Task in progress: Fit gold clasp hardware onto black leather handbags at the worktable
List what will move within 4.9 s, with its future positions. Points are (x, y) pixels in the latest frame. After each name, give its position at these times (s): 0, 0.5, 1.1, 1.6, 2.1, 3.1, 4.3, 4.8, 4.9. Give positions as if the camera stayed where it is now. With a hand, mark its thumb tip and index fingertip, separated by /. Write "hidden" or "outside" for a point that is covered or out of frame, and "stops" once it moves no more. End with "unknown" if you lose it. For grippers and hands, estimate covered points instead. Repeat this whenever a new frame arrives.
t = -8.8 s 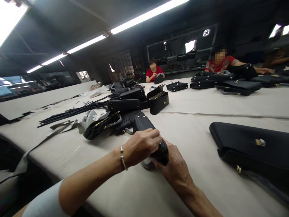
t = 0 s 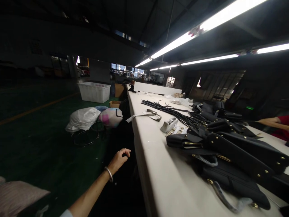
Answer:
left hand: (129, 157)/(129, 156) (219, 209)/(207, 210) outside outside outside outside unknown

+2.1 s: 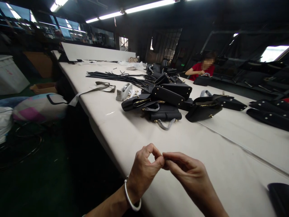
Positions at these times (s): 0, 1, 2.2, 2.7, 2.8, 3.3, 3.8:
black leather handbag with wrapped handle: (204, 110) (204, 110) (202, 106) (213, 113) (216, 120) (224, 187) outside
left hand: (163, 157)/(160, 161) (161, 165)/(154, 166) unknown
right hand: (165, 161)/(162, 157) (162, 163)/(158, 161) (193, 107)/(197, 103) (204, 116)/(206, 118) (214, 125)/(213, 127) (231, 205)/(225, 191) outside/(219, 208)

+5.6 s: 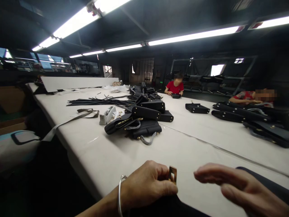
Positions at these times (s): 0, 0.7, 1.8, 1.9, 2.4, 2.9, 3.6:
black leather handbag with wrapped handle: (172, 208) (176, 209) (174, 205) (174, 205) (177, 209) outside (169, 216)
left hand: (175, 189)/(172, 192) (173, 183)/(167, 185) (172, 171)/(169, 177) (169, 170)/(167, 177) (170, 175)/(170, 181) (169, 185)/(170, 186) (167, 182)/(169, 185)

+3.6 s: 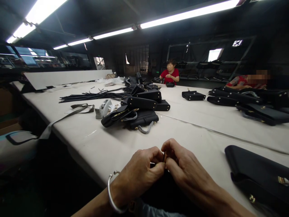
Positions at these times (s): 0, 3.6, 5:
black leather handbag with wrapped handle: (165, 194) (140, 92) (140, 92)
black leather handbag with gold turn lock: (262, 180) (262, 180) (166, 160)
left hand: (163, 165)/(165, 168) (158, 150)/(158, 150) (153, 146)/(154, 144)
right hand: (169, 159)/(164, 156) (157, 103)/(159, 103) (180, 149)/(186, 144)

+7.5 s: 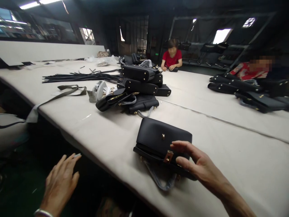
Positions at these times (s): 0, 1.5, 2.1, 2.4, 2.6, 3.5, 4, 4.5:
black leather handbag with gold turn lock: (163, 146) (165, 137) (165, 139) (166, 139) (166, 140) (165, 140) stops
left hand: (77, 169)/(80, 158) (165, 148)/(162, 153) (175, 158)/(175, 160) (174, 155)/(173, 157) (174, 154)/(174, 159) (173, 161)/(178, 163) (166, 144)/(166, 147) (167, 135)/(165, 138)
right hand: (176, 156)/(173, 146) (171, 162)/(169, 157) (178, 159)/(180, 166) (179, 161)/(179, 168) (180, 163)/(182, 173) (180, 167)/(181, 177) (175, 152)/(174, 145) (170, 145)/(169, 140)

